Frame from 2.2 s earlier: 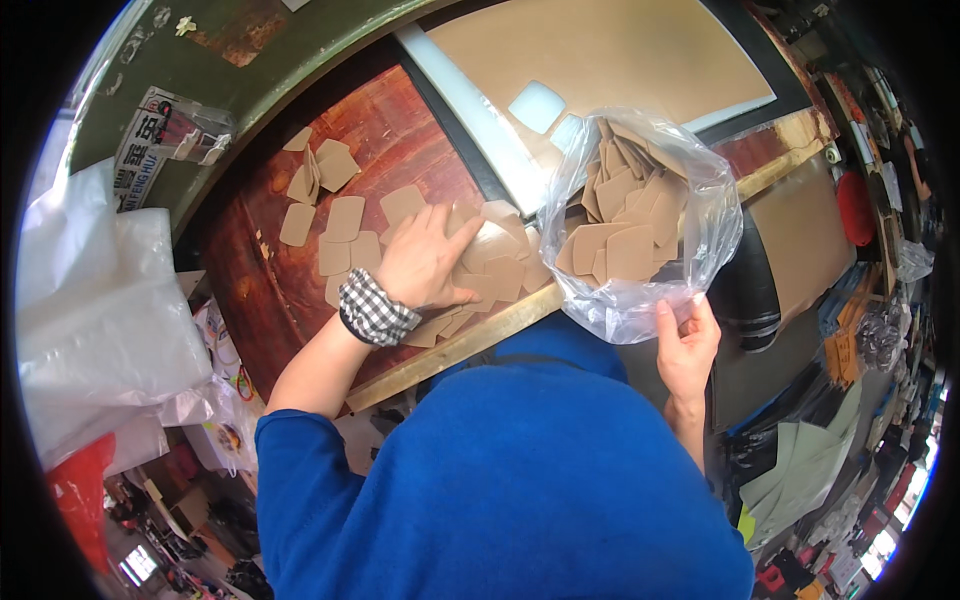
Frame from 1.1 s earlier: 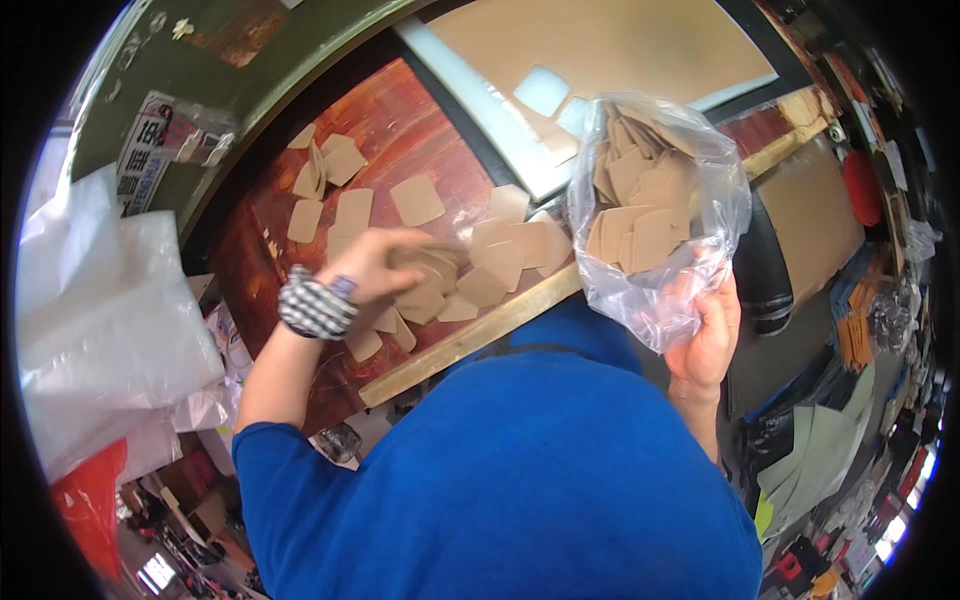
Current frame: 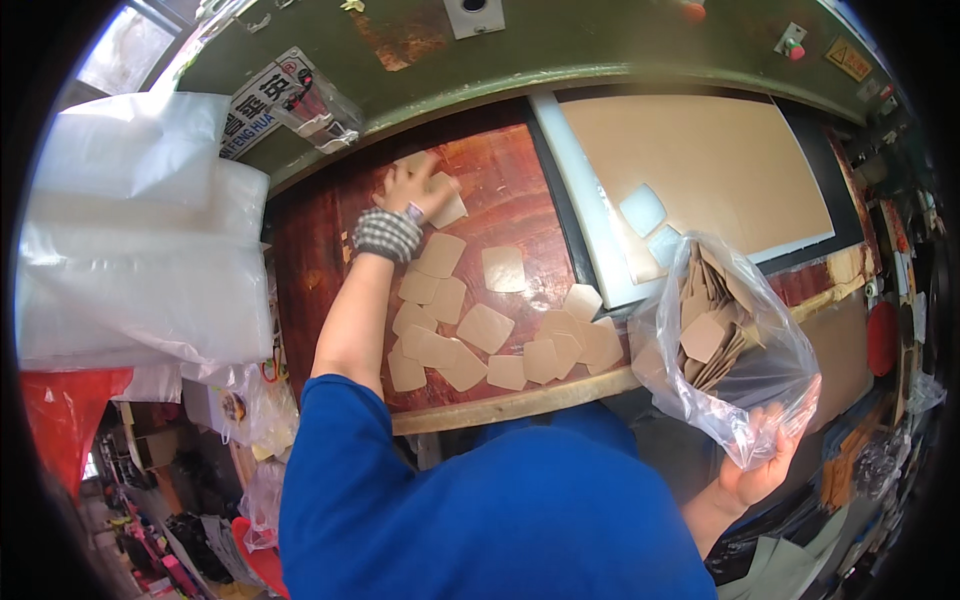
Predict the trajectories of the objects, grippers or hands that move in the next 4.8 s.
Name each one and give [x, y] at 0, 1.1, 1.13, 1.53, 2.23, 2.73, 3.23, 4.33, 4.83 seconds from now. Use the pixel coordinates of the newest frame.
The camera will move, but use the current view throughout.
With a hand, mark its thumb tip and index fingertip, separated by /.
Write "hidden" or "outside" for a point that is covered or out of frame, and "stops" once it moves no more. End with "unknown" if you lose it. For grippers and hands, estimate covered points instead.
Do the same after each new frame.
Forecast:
clear plastic bag of tan pieces: [723, 342] [718, 340] [717, 341] [713, 333] [715, 342] [737, 368] [727, 361] [731, 364] [721, 340]
bunch of tan leather cutouts: [432, 192] [380, 249] [378, 254] [412, 278] [512, 304] [745, 337] hidden hidden hidden
pile of tan leather cutouts: [570, 337] [570, 337] [570, 337] [570, 337] [570, 337] [577, 338] [584, 338] [730, 370] hidden
stack of tan leather cutouts: [427, 345] [427, 345] [427, 345] [427, 345] [427, 345] [427, 345] [427, 345] [427, 345] [456, 345]
left hand: [459, 192]/[432, 157] [389, 250]/[377, 244] [386, 254]/[373, 246] [410, 287]/[400, 264] [496, 323]/[495, 284] [706, 348]/[723, 300] [577, 339]/[574, 277] [611, 300]/[610, 285] [491, 340]/[476, 304]
right hand: [779, 433]/[805, 381] [777, 412]/[796, 364] [776, 409]/[794, 364] [772, 395]/[785, 347] [760, 407]/[784, 348] [748, 437]/[790, 370] [766, 449]/[802, 392] [776, 450]/[806, 398] [795, 405]/[798, 349]

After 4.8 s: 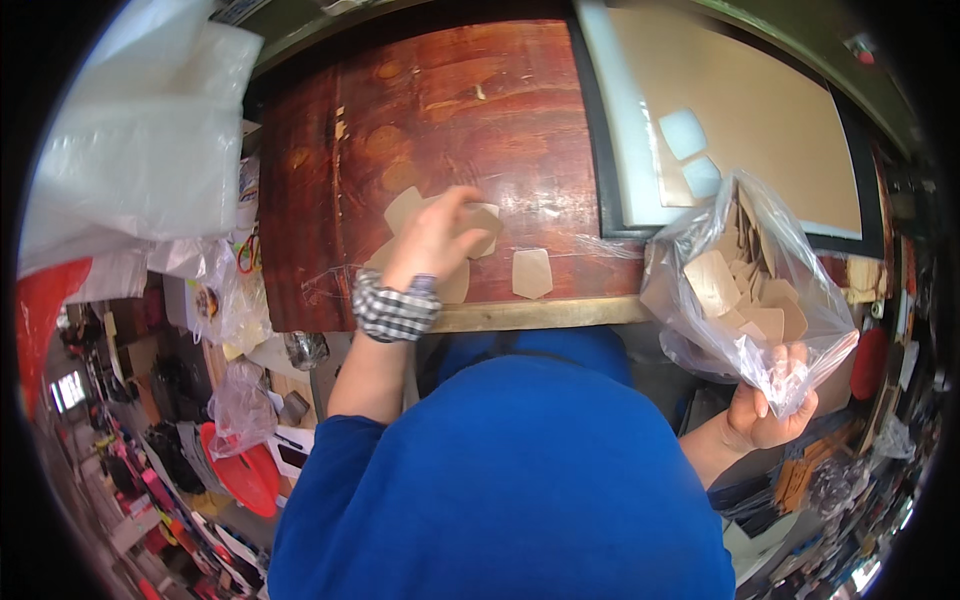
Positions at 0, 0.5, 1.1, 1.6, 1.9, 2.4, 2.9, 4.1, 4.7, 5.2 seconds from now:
clear plastic bag of tan pieces: [746, 292] [743, 281] [743, 281] [743, 286] [743, 288] [743, 293] [751, 309] [826, 290] [389, 399] [285, 516]
stack of tan leather cutouts: [450, 232] [486, 231] [444, 277] [456, 236] [494, 216] [493, 259] [537, 273] [820, 291] hidden hidden
left hand: [490, 236]/[479, 194] [478, 245]/[465, 205] [422, 290]/[412, 245] [450, 255]/[433, 225] [477, 222]/[466, 189] [485, 270]/[472, 220] [536, 288]/[533, 244] unknown
right hand: [809, 388]/[822, 329] [814, 370]/[821, 313] [814, 370]/[823, 306] [811, 374]/[830, 311] [806, 385]/[828, 322] [801, 375]/[823, 316] [794, 416]/[833, 348] [853, 359]/[869, 291] [575, 597]/[668, 483] [290, 516]/[313, 515]

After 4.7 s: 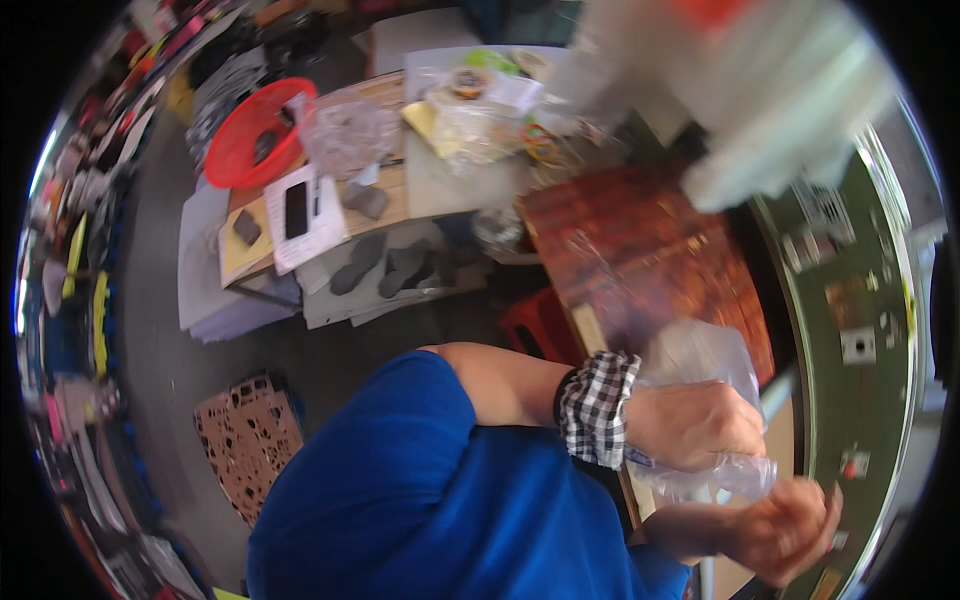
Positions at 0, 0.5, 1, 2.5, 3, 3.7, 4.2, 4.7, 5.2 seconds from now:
clear plastic bag of tan pieces: [693, 397] [371, 249] [383, 193] [648, 403] [662, 388] [656, 393] [650, 401] [655, 415] [671, 382]
second clear bag of tan pieces: [351, 132] [351, 132] [351, 132] [557, 321] [555, 342] [589, 277] [582, 293] [632, 315] [637, 296]
left hand: [725, 470]/[753, 458] [387, 206]/[406, 189] [349, 130]/[310, 98] [681, 335]/[761, 282] [642, 293]/[658, 279] [636, 320]/[665, 309] [659, 347]/[706, 309] [628, 395]/[642, 388] [689, 337]/[713, 308]
right hand: [805, 513]/[842, 475] [430, 276]/[383, 294] [454, 167]/[437, 217] [689, 346]/[686, 334] [679, 346]/[698, 311] [719, 316]/[697, 323] [653, 328]/[664, 318] [684, 359]/[691, 349] [702, 350]/[700, 343]

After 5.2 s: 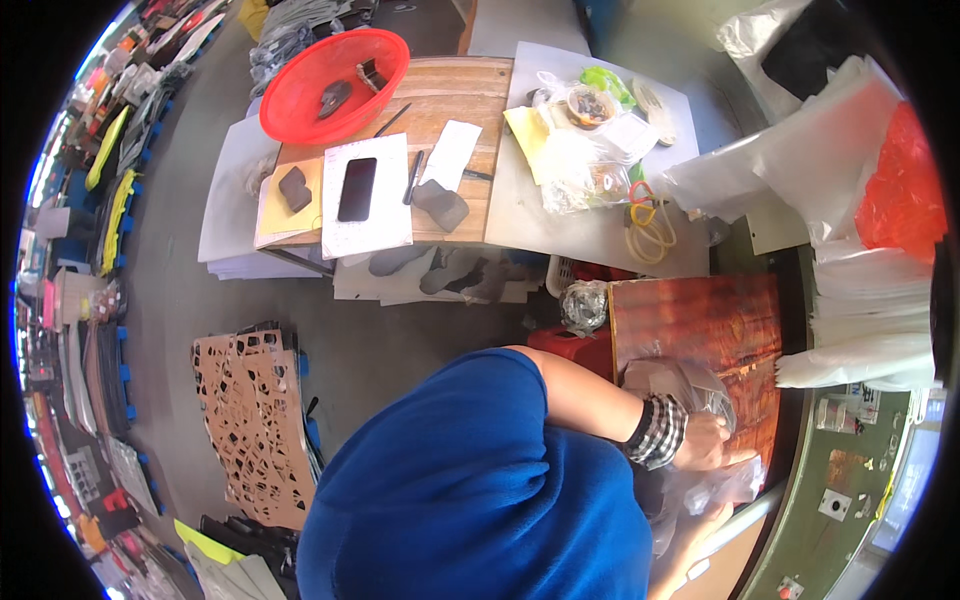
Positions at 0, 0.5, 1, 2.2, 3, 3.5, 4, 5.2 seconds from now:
clear plastic bag of tan pieces: [682, 495] [674, 495] [666, 508] [679, 503] [667, 500] [510, 427] [359, 333] [235, 215]
second clear bag of tan pieces: [678, 393] [668, 392] [652, 408] [678, 391] [679, 390] [703, 396] [381, 242] [258, 188]
left hand: [713, 464]/[742, 447] [729, 477]/[754, 439] [725, 435]/[720, 427] [693, 481]/[703, 468] [701, 472]/[692, 463] [468, 392]/[467, 385] [258, 385]/[256, 379] [216, 361]/[218, 353]
right hand: [718, 481]/[717, 465] [701, 474]/[718, 462] [662, 509]/[700, 497] [698, 486]/[732, 477] [707, 473]/[717, 454] [701, 443]/[713, 429] [315, 273]/[318, 264] [299, 291]/[309, 278]

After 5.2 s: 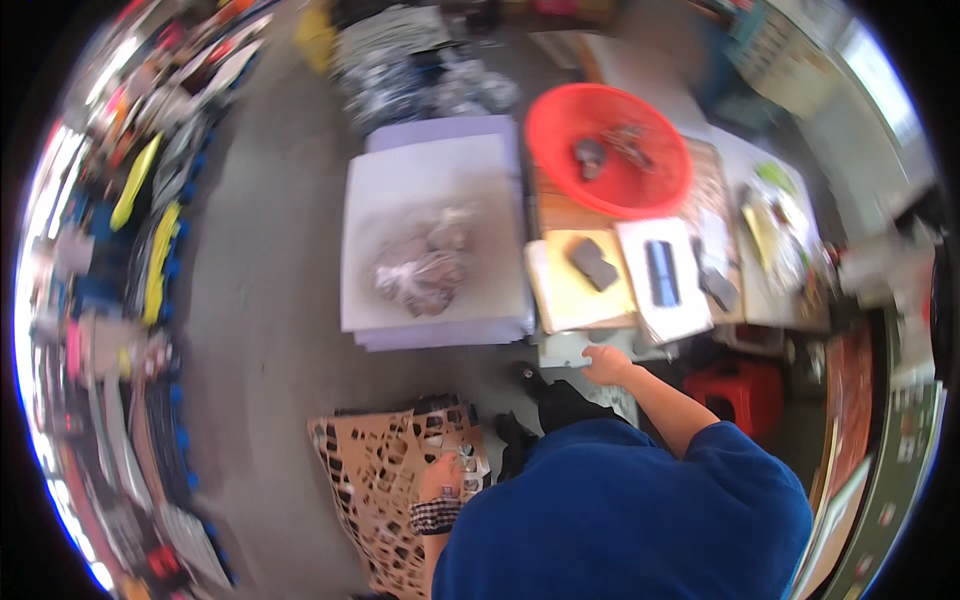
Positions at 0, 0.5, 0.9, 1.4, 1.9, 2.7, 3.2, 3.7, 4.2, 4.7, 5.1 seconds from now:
gray metal cutting die: [718, 288] [718, 288] [703, 287] [729, 362] [778, 480] [813, 561] [833, 527] [833, 525] [835, 522] [849, 501] [849, 501]
left hand: [454, 466]/[449, 454] [504, 431]/[503, 418] [588, 454]/[579, 438] [643, 407]/[637, 393] [774, 440]/[776, 457] [803, 562]/[824, 562] [832, 517]/[840, 525] [837, 501]/[843, 499] [840, 497]/[844, 497] [850, 491]/[854, 489] [839, 493]/[840, 491]
right hand: [581, 374]/[581, 358] [686, 363]/[692, 355] [696, 304]/[712, 277] [735, 356]/[714, 359] [782, 481]/[762, 463] outside [806, 563]/[807, 564] [827, 528]/[838, 531] [827, 528]/[841, 529] [839, 544]/[841, 552] unknown

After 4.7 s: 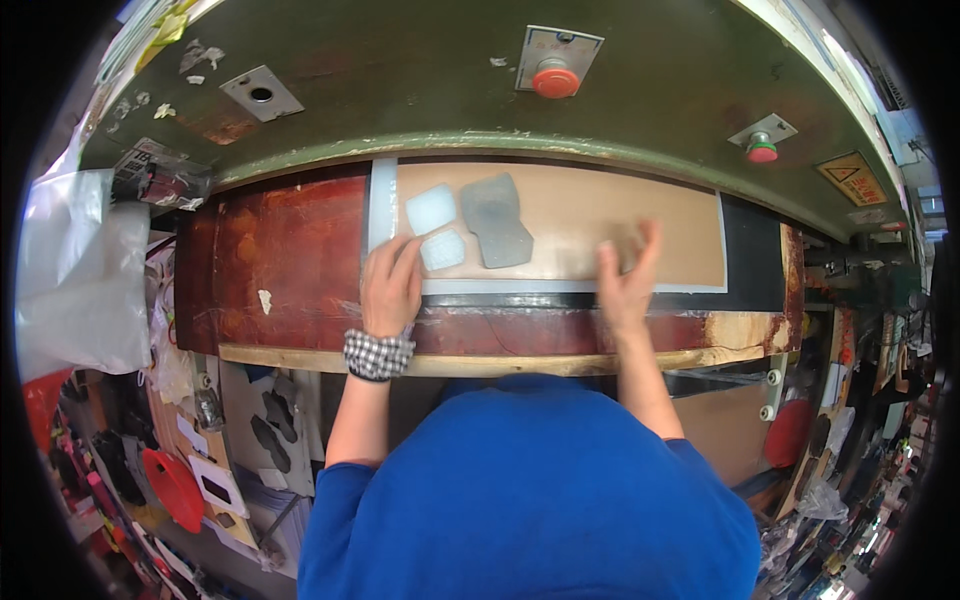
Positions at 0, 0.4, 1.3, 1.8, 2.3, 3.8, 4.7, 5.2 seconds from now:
gray metal cutting die: [497, 220] [497, 220] [497, 220] [497, 220] [497, 220] [497, 220] [563, 270] [555, 271]
left hand: [412, 262]/[414, 242] [438, 257]/[438, 250] [431, 282]/[428, 276] [432, 318]/[431, 308] [512, 323]/[503, 310] [573, 401]/[570, 395] [428, 371]/[429, 365] [442, 346]/[440, 333]
right hand: [599, 246]/[649, 219] [707, 130]/[773, 167] [587, 282]/[599, 273] [581, 316]/[580, 317] [872, 275]/[884, 286] [565, 310]/[595, 261] [552, 302]/[594, 259] [596, 287]/[556, 264]

